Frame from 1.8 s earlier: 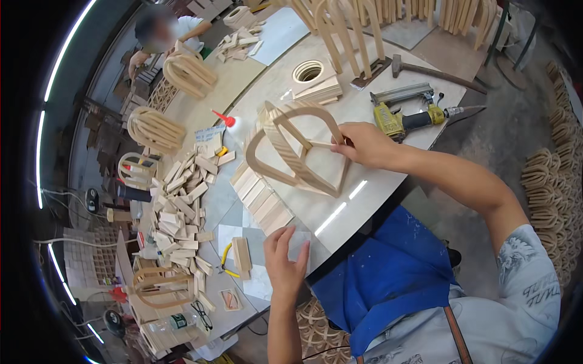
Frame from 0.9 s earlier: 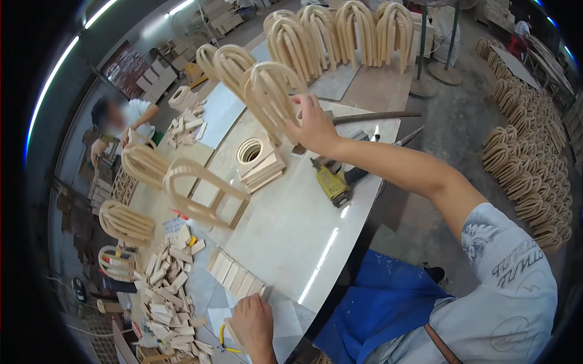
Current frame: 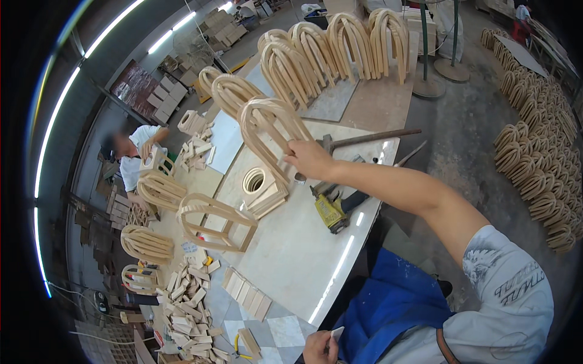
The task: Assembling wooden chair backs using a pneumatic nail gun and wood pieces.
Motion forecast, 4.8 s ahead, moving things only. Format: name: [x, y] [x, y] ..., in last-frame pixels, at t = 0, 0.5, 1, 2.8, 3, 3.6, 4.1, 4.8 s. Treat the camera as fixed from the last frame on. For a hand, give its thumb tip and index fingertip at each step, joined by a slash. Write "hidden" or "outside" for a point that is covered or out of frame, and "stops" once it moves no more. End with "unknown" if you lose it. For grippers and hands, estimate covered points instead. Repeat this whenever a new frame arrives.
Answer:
bentwood arch frame: [273, 136] [276, 135] [290, 120] [250, 277] [252, 274] [245, 277] [264, 283] [264, 277]
small wooden slat: [336, 334] [305, 325] [298, 326] [325, 270] [326, 277] [311, 282] [314, 280] [314, 277]
left hand: [334, 338]/[334, 334] [307, 330]/[305, 325] [301, 330]/[297, 326] [319, 282]/[310, 274] [314, 292]/[304, 282] [312, 295]/[299, 283] [317, 307]/[297, 295] [202, 241]/[197, 239]
right hand: [285, 158]/[291, 155] [290, 118]/[289, 100] [295, 95]/[294, 92] [340, 263]/[329, 258] [331, 270]/[324, 265] [319, 280]/[312, 278] [327, 279]/[309, 277] [331, 275]/[309, 270]

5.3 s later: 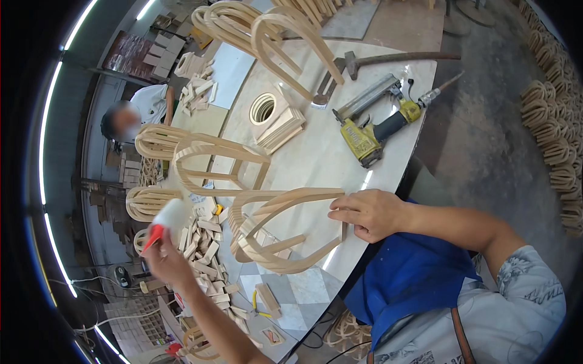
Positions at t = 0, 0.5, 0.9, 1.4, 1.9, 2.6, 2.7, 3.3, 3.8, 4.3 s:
bentwood arch frame: [282, 227] [282, 227] [282, 227] [282, 227] [282, 227] [282, 227] [275, 235] [282, 211] [296, 219] [298, 218]
small wooden slat: [344, 226] [340, 231] [340, 231] [341, 232] [342, 228] [335, 214] [335, 211] [340, 219] stops
white glue bottle with red nozzle: [168, 221] [228, 105] [256, 109] [261, 110] [259, 119] stops
left hand: [164, 230]/[152, 225] [223, 109]/[217, 100] [250, 117]/[245, 105] [257, 109]/[250, 104] [242, 143]/[237, 133] [326, 255]/[306, 249] [331, 240]/[316, 233] [333, 238]/[319, 224] stops
right hand: [357, 226]/[334, 216] [351, 233]/[333, 220] [351, 237]/[333, 222] [353, 234]/[336, 221] [352, 230]/[332, 223] [346, 217]/[335, 217] [347, 212]/[335, 212] [349, 224]/[343, 221] stops

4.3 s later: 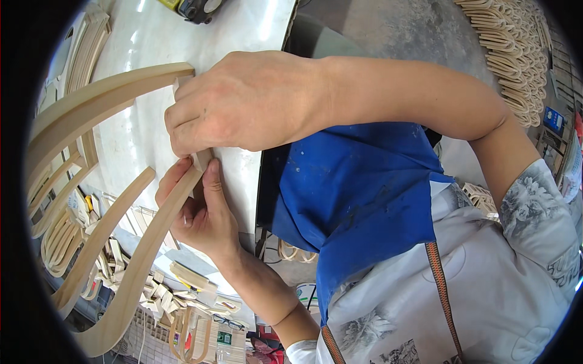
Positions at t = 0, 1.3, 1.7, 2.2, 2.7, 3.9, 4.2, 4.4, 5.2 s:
bentwood arch frame: [96, 200] [86, 211] [85, 206] [89, 205] [96, 210] [84, 204] [79, 190] [80, 201] [87, 179]
small wooden slat: [193, 132] [193, 122] [193, 122] [193, 122] [193, 122] [193, 122] [197, 115] [193, 119] [201, 109]
yellow pneumatic nail gun: [193, 7] outside [300, 77] [288, 125] [290, 120] [290, 88] [302, 54] [277, 63] [273, 83]
left hand: [210, 165]/[181, 157] [209, 163]/[188, 152] [207, 166]/[184, 155] [206, 163]/[183, 153] [208, 161]/[186, 151] [206, 164]/[184, 146] [168, 163]/[152, 136] [163, 129]/[152, 101] [168, 104]/[162, 83]
right hand: [207, 142]/[197, 141] outside [313, 142]/[319, 127] [273, 155]/[279, 165] [281, 155]/[290, 167] [294, 139]/[301, 146] [357, 37]/[347, 19] [320, 32]/[318, 23] [319, 48]/[303, 27]

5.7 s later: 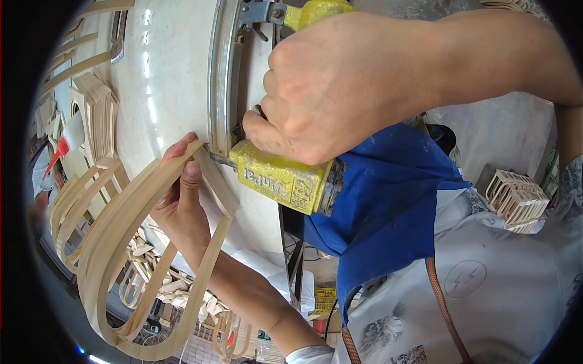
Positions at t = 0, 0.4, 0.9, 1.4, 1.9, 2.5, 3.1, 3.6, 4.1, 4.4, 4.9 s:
bentwood arch frame: [146, 246] [147, 245] [145, 243] [147, 246] [145, 247] [145, 246] [143, 251] [141, 267] [123, 259] [140, 272] [140, 272]
small wooden slat: [216, 180] [216, 180] [216, 180] [216, 180] [216, 180] [216, 180] [215, 182] [211, 206] [199, 222] [193, 228] [193, 228]
yellow pneumatic nail gun: [278, 146] [276, 140] [277, 137] [275, 139] [277, 140] [276, 140] [172, 56] [161, 80] stops
small wooden slat: hidden hidden hidden hidden hidden hidden hidden hidden [208, 264] [206, 238] [262, 241]
left hand: [194, 160]/[183, 143] [193, 164]/[183, 150] [192, 160]/[184, 145] [189, 164]/[183, 149] [191, 163]/[185, 147] [192, 166]/[185, 150] [183, 185]/[172, 158] [316, 342]/[318, 343] [218, 268]/[199, 273] [215, 249]/[202, 247] [268, 245]/[260, 237]
right hand: [305, 102]/[302, 100] [299, 116]/[283, 102] [292, 107]/[275, 92] [294, 104]/[291, 100] [290, 115]/[284, 101] [291, 114]/[289, 102] [218, 25]/[208, 11] [178, 183]/[160, 157] [217, 238]/[205, 213] [255, 225]/[241, 210] [278, 252]/[261, 239]

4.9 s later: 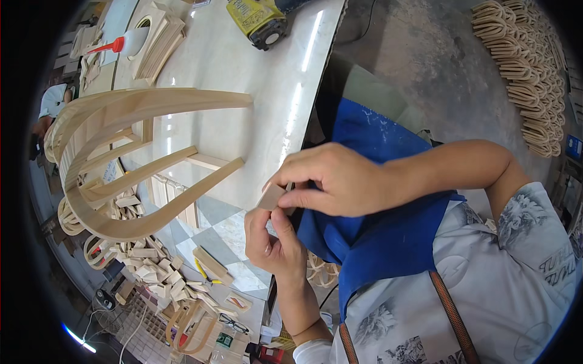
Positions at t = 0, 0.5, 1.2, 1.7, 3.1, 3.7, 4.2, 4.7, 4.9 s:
bentwood arch frame: [146, 159] [157, 155] [163, 143] [165, 148] [156, 146] [156, 152] stops
yellow pneumatic nail gun: [260, 16] [260, 16] [260, 16] [260, 16] [329, 106] [327, 114] stops
small wooden slat: [271, 197] [258, 117] [252, 119] stops
left hand: [274, 208]/[268, 198] [260, 157]/[247, 150] [266, 151]/[248, 140] [266, 151]/[249, 140] [259, 151]/[242, 134] stops
right hand: [288, 204]/[275, 188] [274, 130]/[268, 124] [267, 134]/[255, 130] [262, 137]/[250, 131] [321, 126]/[329, 137] [321, 132]/[317, 143] [317, 127]/[317, 149] [321, 127]/[314, 148] [323, 128]/[313, 148]

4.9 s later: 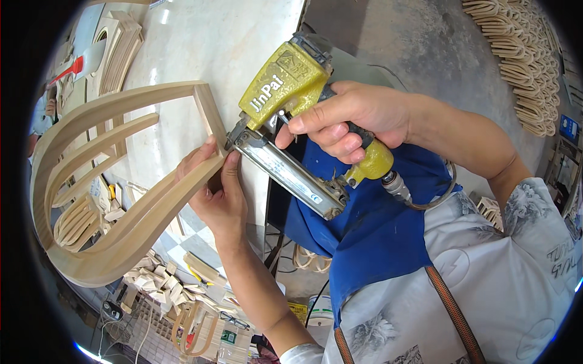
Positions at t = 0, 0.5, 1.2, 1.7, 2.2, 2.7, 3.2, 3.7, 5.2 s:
bentwood arch frame: [117, 180] [117, 188] [117, 183] [117, 161] [127, 141] [127, 142] [124, 151] [113, 180] [113, 180]
yellow pneumatic nail gun: [294, 107] [292, 109] [282, 88] [285, 90] [295, 95] [291, 96] [292, 94] [237, 0] outside
small wooden slat: [211, 118] [211, 118] [217, 131] stops
left hand: [228, 155]/[209, 141] [228, 155]/[211, 140] [201, 182]/[179, 157] [203, 115]/[185, 92] [200, 115]/[196, 102] [199, 117]/[194, 104] [197, 117]/[192, 102] [181, 157]/[172, 128] [259, 207]/[245, 201]
right hand: [290, 126]/[284, 147] [291, 126]/[287, 149] [331, 69]/[329, 62] [306, 76]/[307, 63] [316, 78]/[288, 65] [309, 82]/[307, 70] [307, 83]/[307, 71] outside [270, 208]/[247, 186]

